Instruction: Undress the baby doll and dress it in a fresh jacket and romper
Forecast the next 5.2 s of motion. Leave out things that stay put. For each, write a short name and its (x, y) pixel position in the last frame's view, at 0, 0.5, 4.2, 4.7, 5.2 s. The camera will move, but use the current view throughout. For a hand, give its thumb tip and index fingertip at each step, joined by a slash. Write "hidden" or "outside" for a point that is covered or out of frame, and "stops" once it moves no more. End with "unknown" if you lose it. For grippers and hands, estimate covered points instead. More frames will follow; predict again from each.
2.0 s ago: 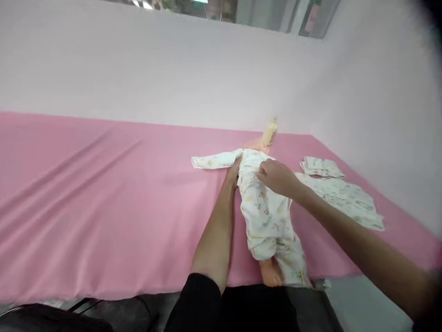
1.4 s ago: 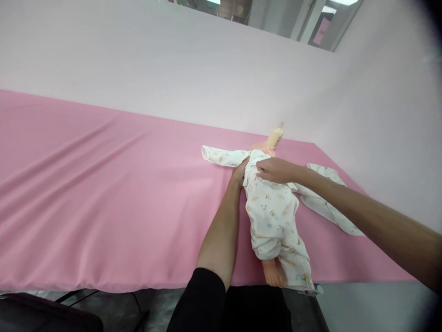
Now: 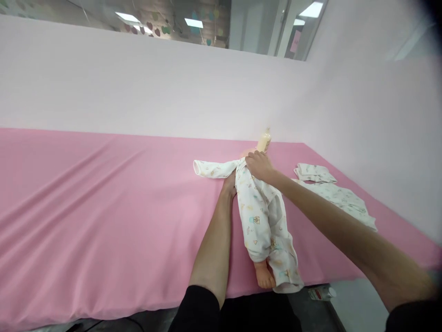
white printed baby jacket: (238, 166) (238, 166) (238, 166) (238, 166) (261, 169)
white printed baby pants: (264, 221) (274, 217) (290, 226) (281, 225) (273, 229)
left hand: (242, 164)/(245, 164) (245, 164)/(248, 167) (272, 168)/(269, 171) (235, 161)/(234, 170) (240, 174)/(239, 173)
right hand: (249, 164)/(247, 164) (289, 188)/(285, 193) unknown

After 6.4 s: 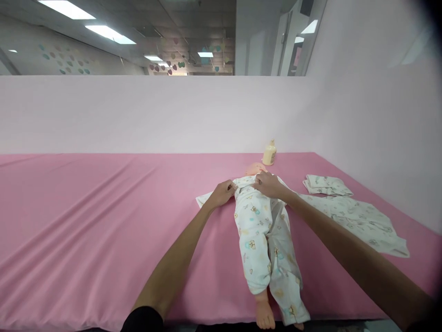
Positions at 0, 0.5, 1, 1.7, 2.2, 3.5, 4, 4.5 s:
baby doll: (259, 205) (260, 207) (262, 215) stops
white printed baby jacket: (249, 182) (249, 182) (256, 185) (273, 193) (277, 204) (278, 194) (269, 208) (255, 212)
left hand: (237, 188)/(234, 193) (241, 186)/(237, 183) (240, 188)/(238, 195) (237, 200)/(239, 203) (237, 218)/(241, 213) (260, 228)/(258, 233) (249, 182)/(250, 180) (251, 185)/(252, 187)
right hand: (254, 184)/(260, 187) (251, 186)/(254, 191) (265, 185)/(264, 178) (289, 206)/(291, 204) (294, 226)/(297, 234) (275, 227)/(280, 238) unknown

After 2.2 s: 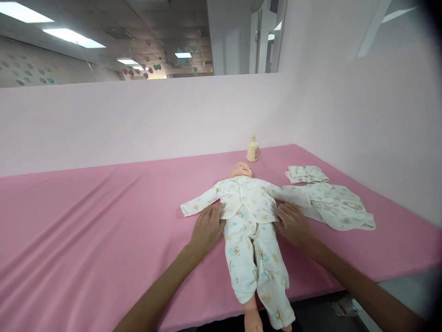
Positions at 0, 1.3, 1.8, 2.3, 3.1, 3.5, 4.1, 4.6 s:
left hand: (221, 217)/(225, 212) (242, 224)/(241, 229) (232, 180)/(234, 178) (234, 183)/(236, 184) (238, 180)/(241, 181) (235, 178)/(234, 184) (235, 181)/(235, 183) (243, 187)/(234, 190)
right hand: (276, 217)/(279, 224) (256, 221)/(261, 230) unknown

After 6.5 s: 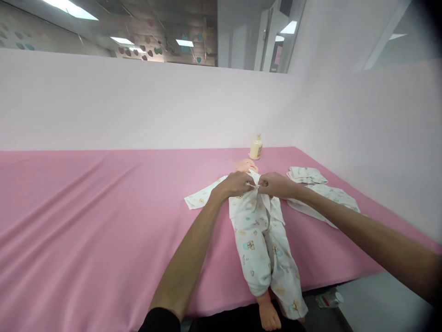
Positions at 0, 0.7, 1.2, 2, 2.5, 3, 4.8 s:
white printed baby jacket: (255, 200) (255, 200) (272, 181) (220, 198) (218, 205) hidden (286, 198)
left hand: (252, 188)/(255, 191) (253, 188)/(251, 192) (216, 181)/(215, 182) (217, 184)/(214, 185) (207, 191)/(203, 191) unknown
right hand: (260, 190)/(264, 192) (259, 190)/(265, 192) (293, 174)/(297, 179) (229, 194)/(223, 186) (236, 183)/(232, 175) (230, 184)/(225, 176) (304, 191)/(313, 198)

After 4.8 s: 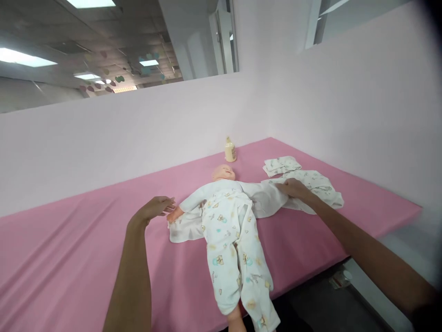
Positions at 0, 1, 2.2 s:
right hand: (277, 185)/(287, 190) (296, 166)/(297, 167) (285, 178)/(291, 185)

